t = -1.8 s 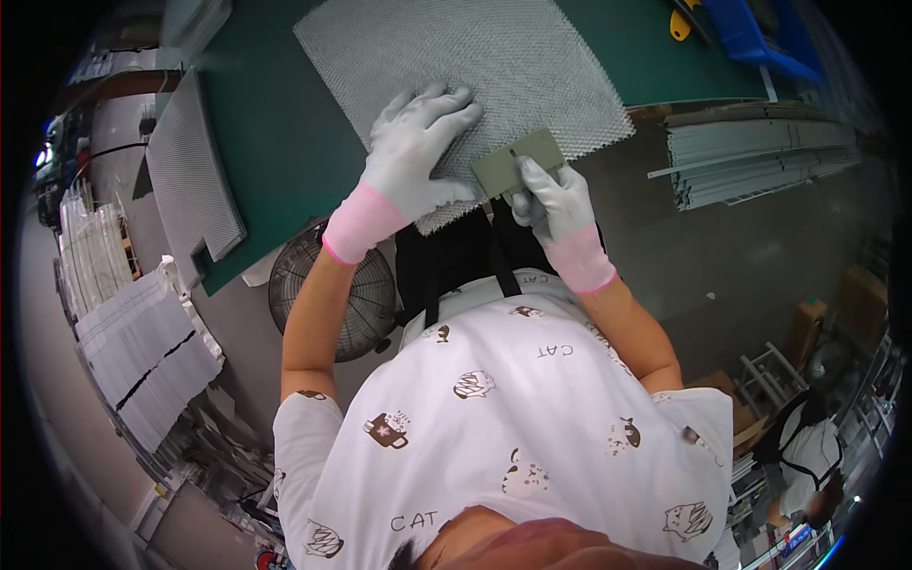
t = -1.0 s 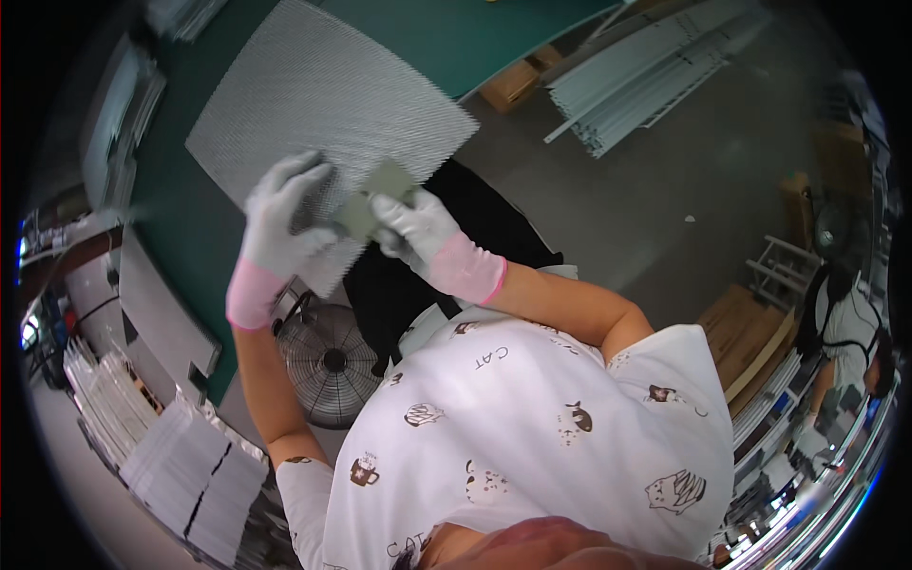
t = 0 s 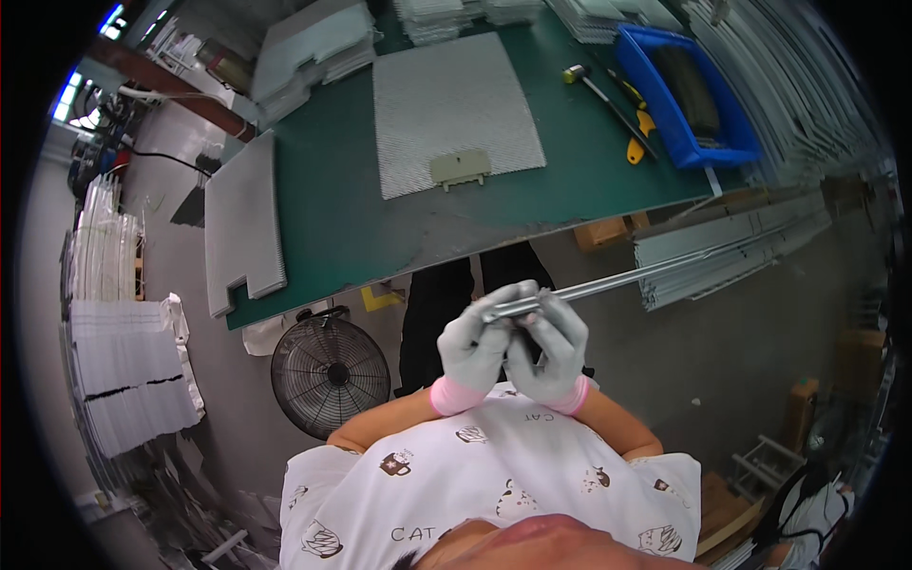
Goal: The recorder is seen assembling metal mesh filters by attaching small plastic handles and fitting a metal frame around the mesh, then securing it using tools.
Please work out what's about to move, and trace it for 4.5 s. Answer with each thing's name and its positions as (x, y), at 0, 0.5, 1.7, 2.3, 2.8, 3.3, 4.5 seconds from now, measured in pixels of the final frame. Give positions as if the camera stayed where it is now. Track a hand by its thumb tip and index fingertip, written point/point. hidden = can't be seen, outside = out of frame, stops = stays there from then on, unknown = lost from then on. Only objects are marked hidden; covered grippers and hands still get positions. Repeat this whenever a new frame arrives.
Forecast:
aluminum frame strip: (641, 272) (423, 351) (507, 387) stops
left hand: (500, 323)/(502, 288) (125, 364)/(125, 349) (379, 201)/(386, 192) (379, 191)/(388, 204) (369, 195)/(380, 201) (387, 205)/(393, 201) (382, 188)/(389, 199)
right hand: (518, 332)/(533, 316) (787, 270)/(780, 274) (548, 151)/(559, 144) (563, 158)/(567, 149) (556, 160)/(565, 152) (547, 164)/(557, 156) (539, 152)/(532, 151)

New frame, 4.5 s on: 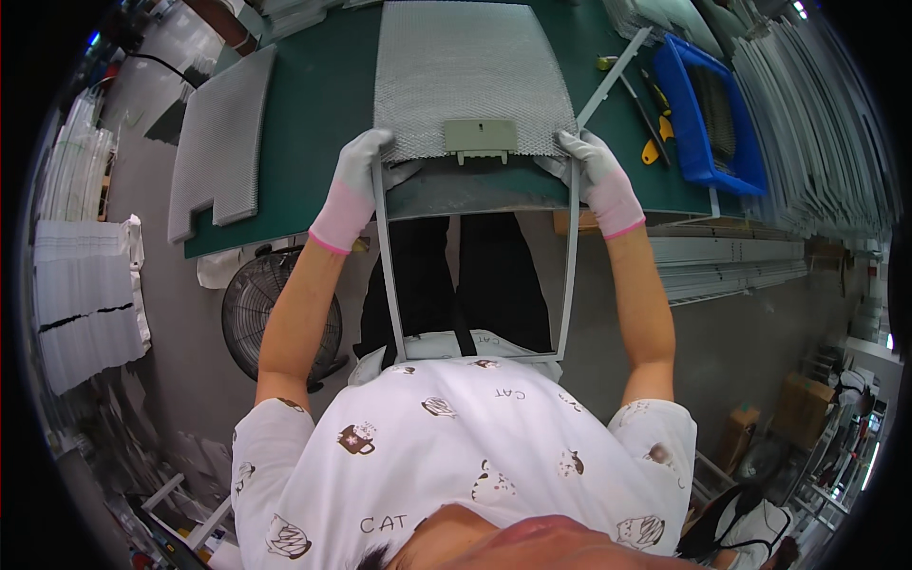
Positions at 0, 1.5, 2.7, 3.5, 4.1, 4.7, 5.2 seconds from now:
silver mesh filter panel: (467, 74) outside (508, 27) (486, 77) (490, 66) (491, 77) (501, 33)
olive plastic handle: (480, 137) outside (521, 70) (501, 121) (501, 99) (504, 111) (508, 91)
aluminum frame strip: (480, 359) (516, 135) (498, 132) (489, 142) (491, 134) stops
left hand: (385, 124)/(389, 137) outside (286, 2)/outside (357, 125)/(355, 64) (269, 46)/outside (313, 56)/(351, 8) outside
right hand: (558, 126)/(548, 124) outside outside (616, 101)/(616, 88) (607, 83)/(616, 72) (613, 94)/(612, 85) outside

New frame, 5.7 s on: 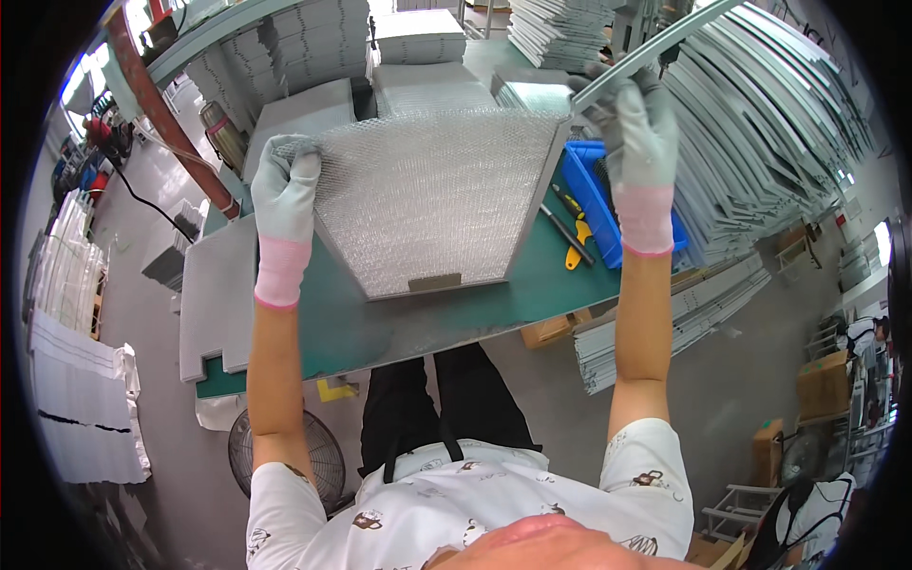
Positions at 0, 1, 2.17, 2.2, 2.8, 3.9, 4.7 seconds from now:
silver mesh filter panel: (435, 199) (408, 204) (393, 212) (393, 213) (416, 208) (403, 222) (322, 221)
olive plastic handle: (435, 282) (413, 290) (395, 299) (394, 298) (411, 289) (405, 290) (260, 236)
aluminum frame strip: (436, 291) (414, 297) (395, 306) (394, 305) (411, 296) (404, 299) (253, 240)
black-handled mallet: (563, 231) (563, 231) (563, 231) (563, 231) (563, 231) (563, 231) (548, 201)
left hand: (306, 147)/(309, 143) (291, 147)/(248, 129) (275, 161)/(277, 139) (275, 162)/(278, 139) (269, 134)/(274, 101) (297, 189)/(302, 162) (439, 189)/(402, 162)
right hand: (619, 83)/(606, 67) (430, 132)/(405, 111) (358, 135)/(330, 134) (359, 134)/(331, 134) (381, 114)/(352, 113) (351, 159)/(370, 141) (556, 222)/(557, 206)

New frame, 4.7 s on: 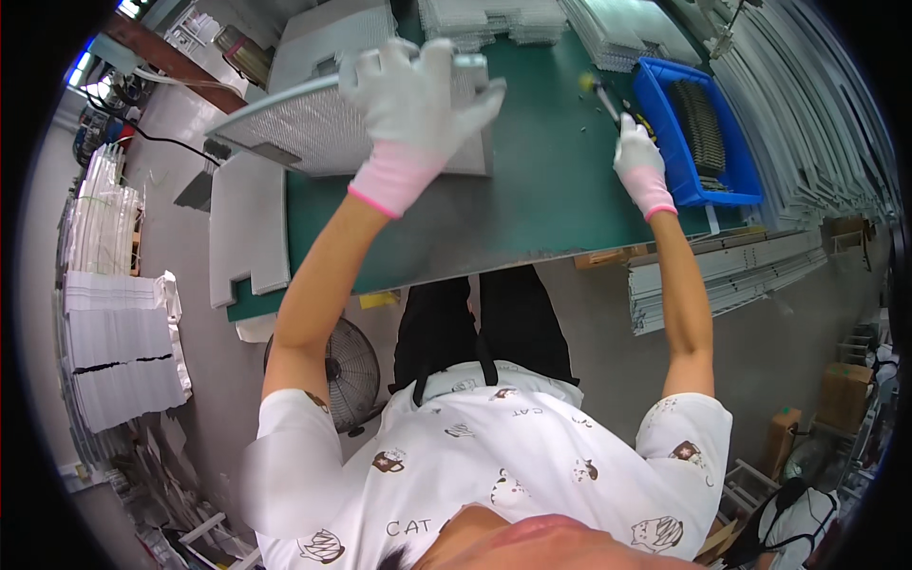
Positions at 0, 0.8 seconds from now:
black-handled mallet: (617, 117) (576, 101)
left hand: (491, 90)/(445, 58) (463, 88)/(422, 57)
right hand: (624, 141)/(626, 124) (610, 136)/(607, 98)

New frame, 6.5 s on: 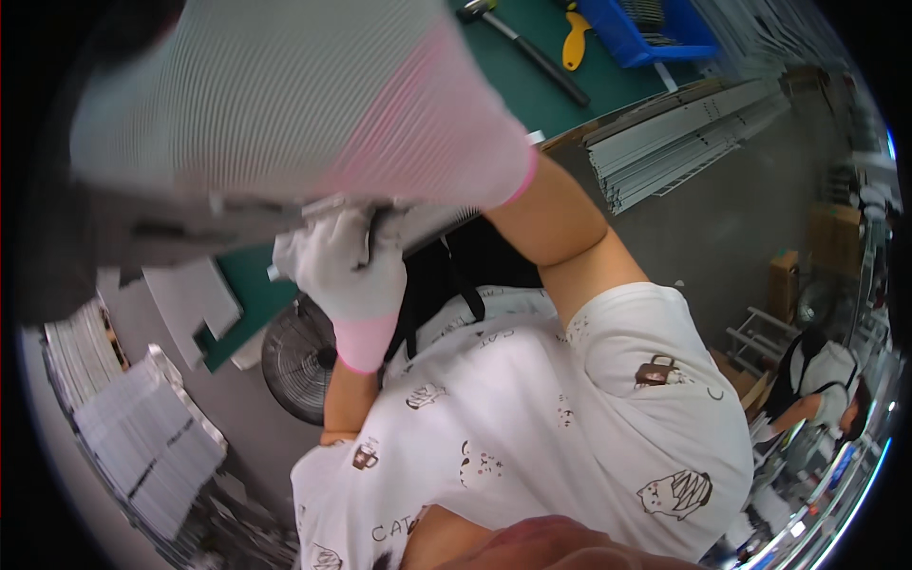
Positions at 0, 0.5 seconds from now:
silver mesh filter panel: (420, 222) (418, 188)
aluminum frame strip: (428, 237) (397, 179)
left hand: (394, 214)/(378, 218) (385, 205)/(367, 193)

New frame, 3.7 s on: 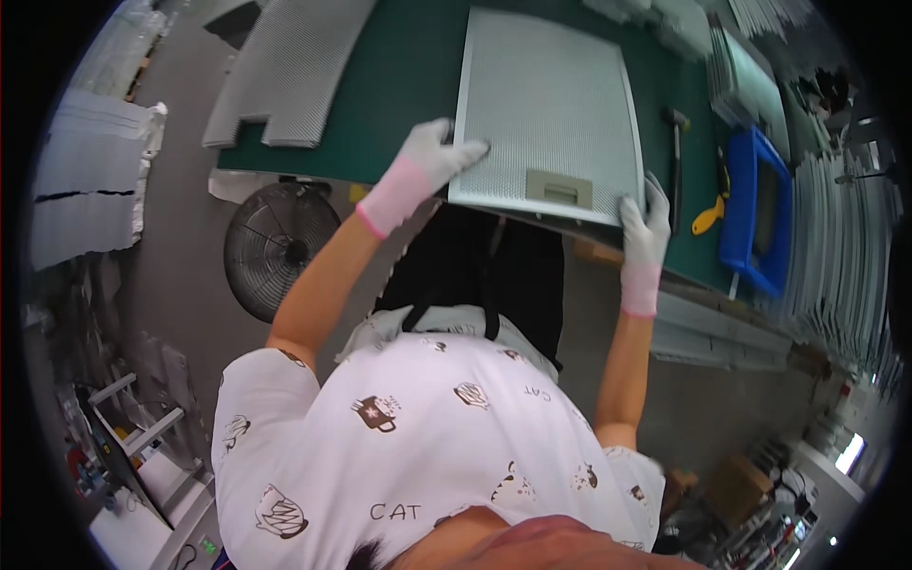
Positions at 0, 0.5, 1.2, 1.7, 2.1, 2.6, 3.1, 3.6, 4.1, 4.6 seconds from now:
silver mesh filter panel: (549, 111) (891, 253) hidden hidden hidden hidden hidden hidden hidden hidden
olive plastic handle: (559, 190) (883, 364) hidden hidden hidden hidden hidden hidden hidden hidden
aluminum frame strip: (549, 209) (863, 385) hidden hidden hidden hidden hidden hidden hidden hidden
notched metal mesh sheet: (292, 64) (292, 64) (293, 45) (267, 31) (477, 60) (552, 113) (550, 114) (550, 114) (548, 129) (543, 128)
notched metal mesh sheet: outside outside outside outside outside outside outside (559, 72) (553, 122) (548, 118)
left hand: (485, 146)/(467, 138) (248, 92)/(227, 68) (205, 108)/(203, 84) (174, 66)/(166, 63) (383, 139)/(342, 85) (494, 203)/(477, 153) (487, 158)/(465, 109) (464, 88)/(447, 56) (473, 133)/(457, 97) (470, 141)/(457, 101)
right hand: (629, 195)/(645, 175) (867, 366)/(885, 366) unknown

